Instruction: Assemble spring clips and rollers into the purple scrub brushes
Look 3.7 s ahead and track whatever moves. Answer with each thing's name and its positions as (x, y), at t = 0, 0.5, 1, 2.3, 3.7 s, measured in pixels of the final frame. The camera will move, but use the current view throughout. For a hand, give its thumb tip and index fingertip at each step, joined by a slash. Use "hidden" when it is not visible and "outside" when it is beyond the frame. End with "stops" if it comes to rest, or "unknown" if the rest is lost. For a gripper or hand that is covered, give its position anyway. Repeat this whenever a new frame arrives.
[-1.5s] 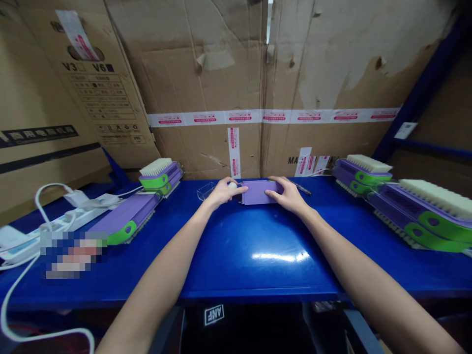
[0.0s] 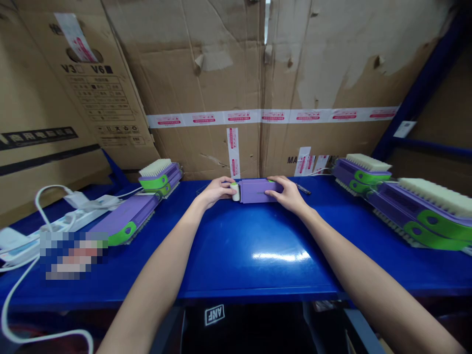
small cream and green roller: (235, 192) (234, 190) (234, 190) (234, 188) (236, 178)
left hand: (237, 193)/(234, 183) (233, 190)/(231, 182) (236, 192)/(231, 182) (236, 180)/(238, 181) (236, 167)/(236, 177)
right hand: (266, 191)/(266, 179) (266, 191)/(265, 179) (267, 191)/(265, 179) (266, 187)/(265, 178) (270, 182)/(270, 174)

